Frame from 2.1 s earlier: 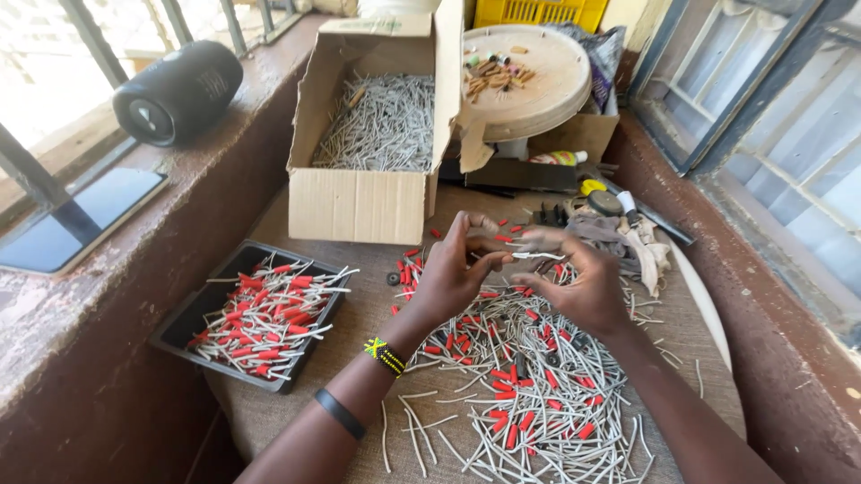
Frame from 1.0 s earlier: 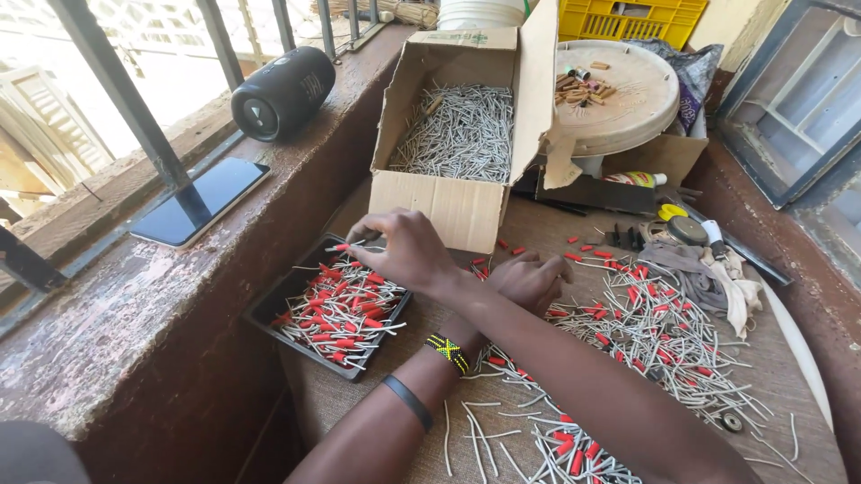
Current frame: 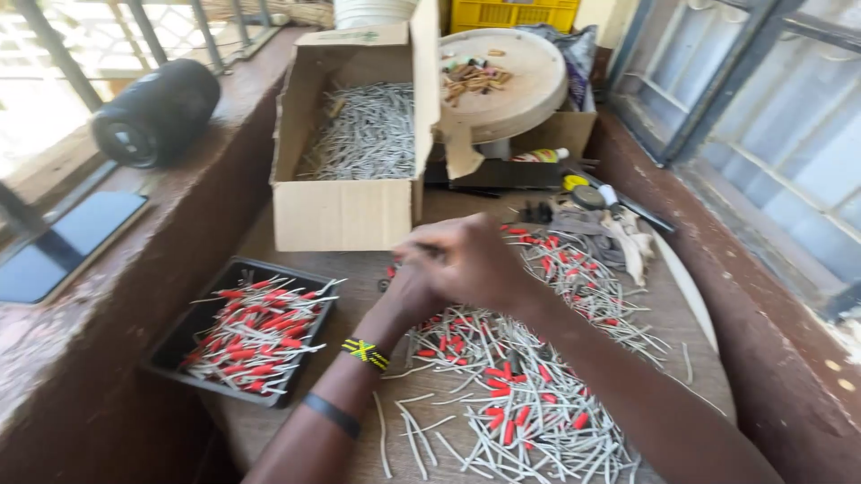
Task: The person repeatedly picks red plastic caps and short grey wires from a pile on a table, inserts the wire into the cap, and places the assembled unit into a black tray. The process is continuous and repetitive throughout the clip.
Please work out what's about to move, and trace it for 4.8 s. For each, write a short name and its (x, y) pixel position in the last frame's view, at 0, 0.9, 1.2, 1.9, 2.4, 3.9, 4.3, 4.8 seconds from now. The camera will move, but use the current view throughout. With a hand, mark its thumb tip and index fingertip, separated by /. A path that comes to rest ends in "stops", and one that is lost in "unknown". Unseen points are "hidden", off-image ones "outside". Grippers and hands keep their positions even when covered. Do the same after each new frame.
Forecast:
red plastic cap: hidden hidden hidden (479, 265) (479, 266) (480, 240) stops
small bunch of grey wires: hidden hidden hidden hidden hidden (505, 262) (516, 235) (520, 237)
left hand: (458, 276)/(462, 269) (459, 287)/(468, 294) (488, 279)/(495, 262) (479, 272)/(472, 265) (475, 271)/(470, 266) (474, 241)/(477, 236) stops
right hand: (401, 253)/(396, 250) (514, 297)/(508, 290) (500, 270)/(491, 239) (524, 279)/(509, 269) (516, 299)/(516, 291) (514, 265)/(504, 264) (531, 236)/(526, 231) (533, 240)/(527, 233)

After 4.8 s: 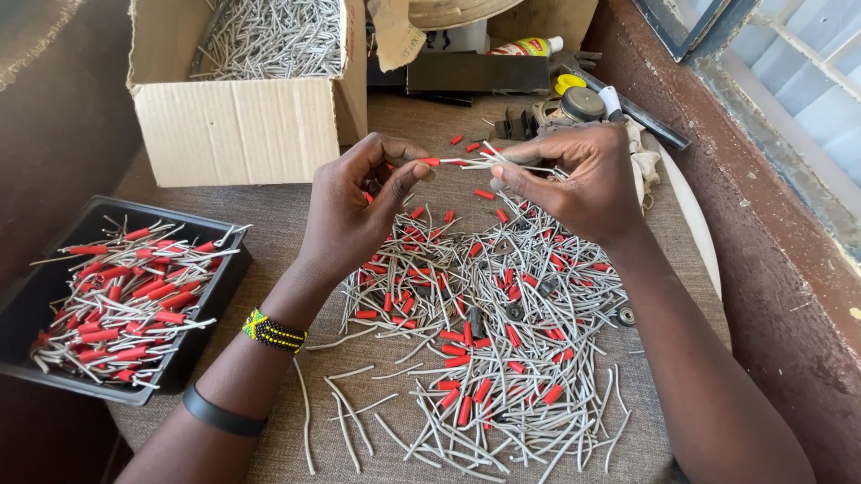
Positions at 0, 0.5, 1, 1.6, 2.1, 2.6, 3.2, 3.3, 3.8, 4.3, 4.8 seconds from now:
red plastic cap: (429, 163) (444, 175) (433, 167) (428, 161) (436, 169) (442, 173) (436, 170) (436, 173) (437, 182) (428, 172) (412, 163)
small bunch of grey wires: (484, 161) (479, 171) (479, 153) (466, 149) (473, 158) (471, 158) (463, 161) (461, 164) (453, 173) (451, 160) (429, 158)
left hand: (420, 166)/(422, 157) (432, 179)/(436, 173) (424, 169)/(433, 161) (424, 169)/(428, 158) (424, 174)/(428, 163) (434, 182)/(436, 172) (436, 180)/(438, 174) (439, 179)/(443, 178) (435, 185)/(445, 186) (424, 174)/(435, 173) (416, 171)/(419, 159)
right hand: (502, 165)/(494, 155) (475, 168)/(467, 165) (494, 157)/(484, 144) (486, 144)/(477, 140) (476, 146)/(469, 139) (477, 146)/(473, 141) (465, 155)/(463, 152) (461, 158)/(461, 153) (455, 165)/(448, 164) (517, 134)/(501, 118) (470, 178)/(472, 159)

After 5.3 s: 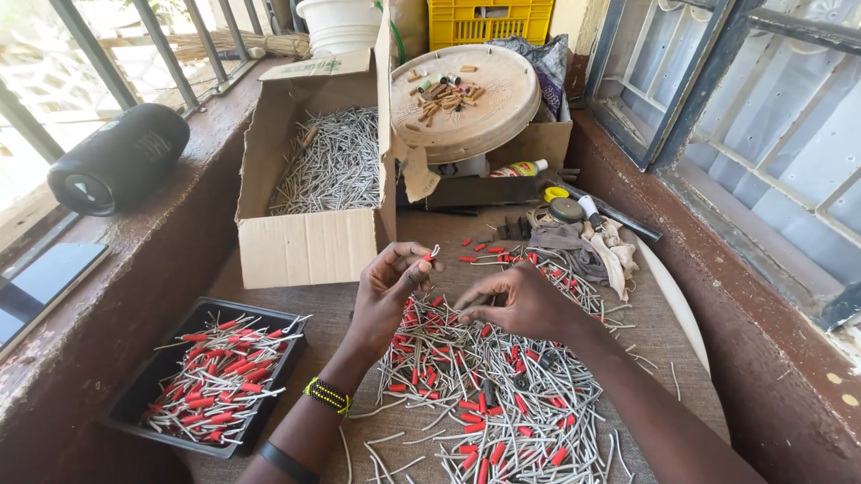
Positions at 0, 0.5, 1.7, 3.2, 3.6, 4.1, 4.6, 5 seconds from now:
red plastic cap: (426, 258) (433, 261) (437, 266) (450, 268) stops
small bunch of grey wires: (435, 251) (436, 250) (464, 258) (467, 256) (464, 254) (464, 258) (465, 259) (463, 267)
left hand: (429, 263)/(431, 254) (432, 267)/(437, 258) (438, 271)/(440, 262) (456, 276)/(456, 284) (448, 273)/(455, 276) (447, 273)/(450, 266) stops
right hand: (465, 318)/(457, 312) (470, 333)/(460, 323) (491, 253)/(491, 250) (481, 264)/(475, 262) (501, 249)/(488, 251) (499, 253)/(484, 251) (500, 253)/(485, 253) (487, 261)/(475, 261)

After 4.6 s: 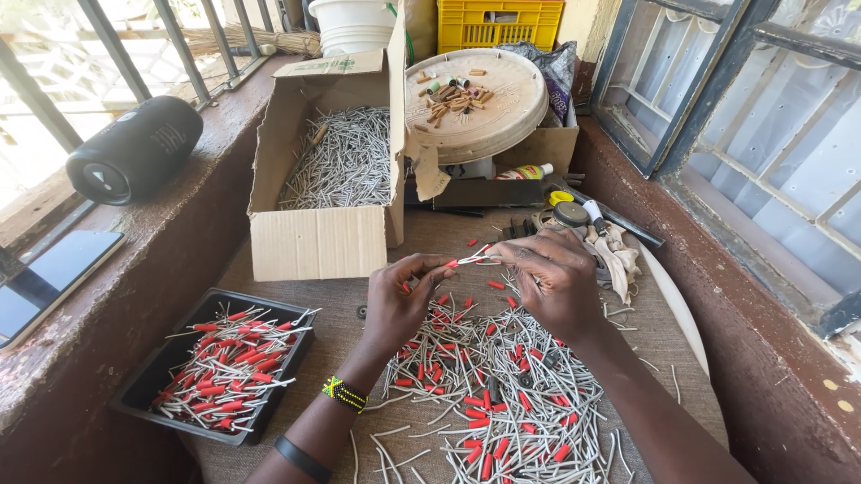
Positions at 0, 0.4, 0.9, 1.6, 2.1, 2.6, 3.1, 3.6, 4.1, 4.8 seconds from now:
red plastic cap: (452, 265) (454, 269) (452, 267) (456, 268) (460, 276) (484, 244) (223, 346) hidden hidden hidden
small bunch of grey wires: (474, 257) (471, 265) (471, 261) (467, 265) (469, 274) (469, 241) hidden hidden hidden hidden
left hand: (449, 269)/(454, 262) (454, 272)/(458, 265) (453, 272)/(454, 266) (449, 274)/(453, 266) (459, 278)/(461, 268) (452, 293)/(454, 284) (460, 293)/(464, 288) (431, 301)/(440, 301) (424, 306)/(445, 316) (438, 307)/(450, 313)
right hand: (509, 252)/(493, 252) (495, 259)/(484, 260) (492, 258)/(484, 250) (487, 271)/(479, 260) (479, 275)/(472, 270) (497, 243)/(500, 239) (238, 341)/(231, 330) (489, 249)/(483, 245) (503, 285)/(499, 270) (486, 325)/(476, 315)

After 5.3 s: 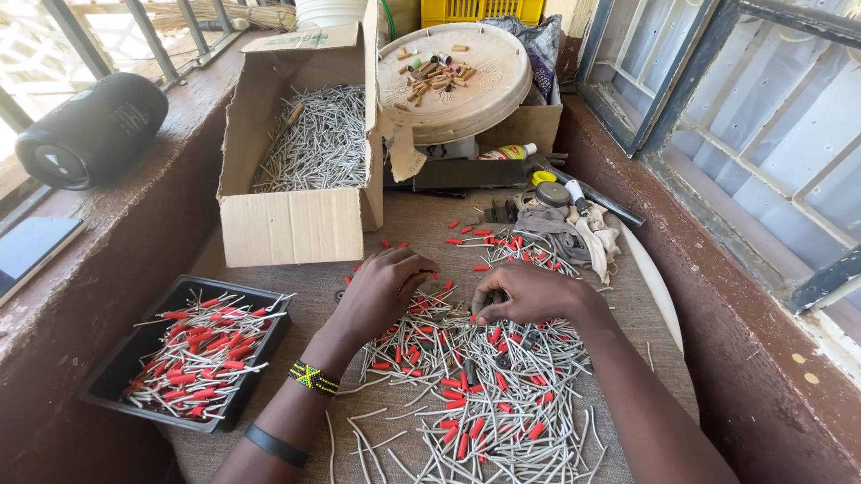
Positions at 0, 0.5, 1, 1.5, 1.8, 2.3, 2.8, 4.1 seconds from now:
red plastic cap: (432, 276) (433, 267) (435, 272) (434, 268) (435, 267) (437, 269) (401, 223) (428, 240)
short grey wire: hidden hidden hidden hidden hidden hidden (477, 246) (444, 245)
left hand: (432, 274)/(433, 274) (433, 267)/(433, 264) (435, 270)/(435, 267) (433, 269)/(433, 265) (433, 268)/(433, 264) (436, 267)/(439, 264) (394, 225)/(402, 218) (419, 235)/(430, 237)
right hand: (480, 326)/(477, 323) (486, 317)/(477, 310) (493, 356)/(478, 331) (494, 285)/(488, 277) (470, 356)/(451, 314) (471, 340)/(460, 321) (493, 253)/(486, 240) (456, 249)/(456, 241)

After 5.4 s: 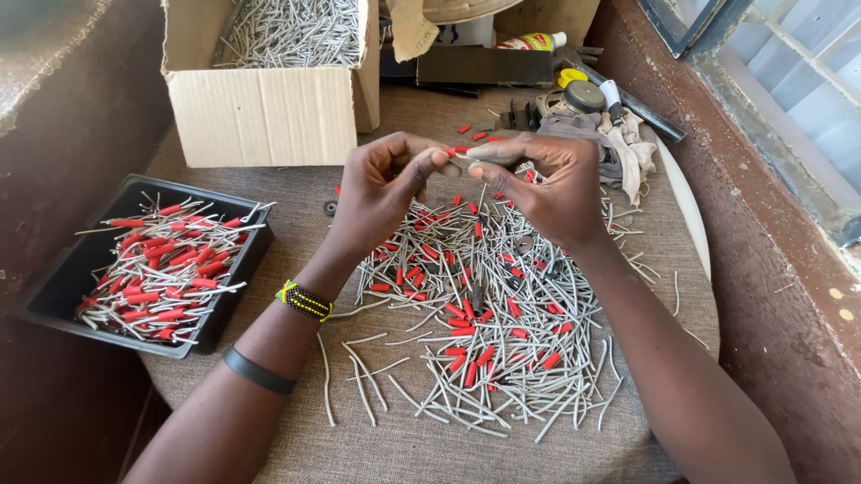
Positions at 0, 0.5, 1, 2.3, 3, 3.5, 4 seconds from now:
red plastic cap: (448, 152) (445, 166) (436, 154) (447, 159) (444, 168) stops
short grey wire: (461, 156) (452, 167) (455, 158) (461, 159) (456, 170) stops
short grey wire: hidden hidden hidden (468, 154) (460, 165) stops
left hand: (448, 155)/(452, 153) (444, 164)/(451, 184) (427, 153)/(441, 176) (440, 160)/(451, 176) stops
right hand: (465, 165)/(472, 152) (467, 175)/(457, 162) (506, 252)/(495, 253) (480, 150)/(478, 152) (476, 160)/(469, 164) (476, 167)/(467, 162) (471, 170)/(466, 160)

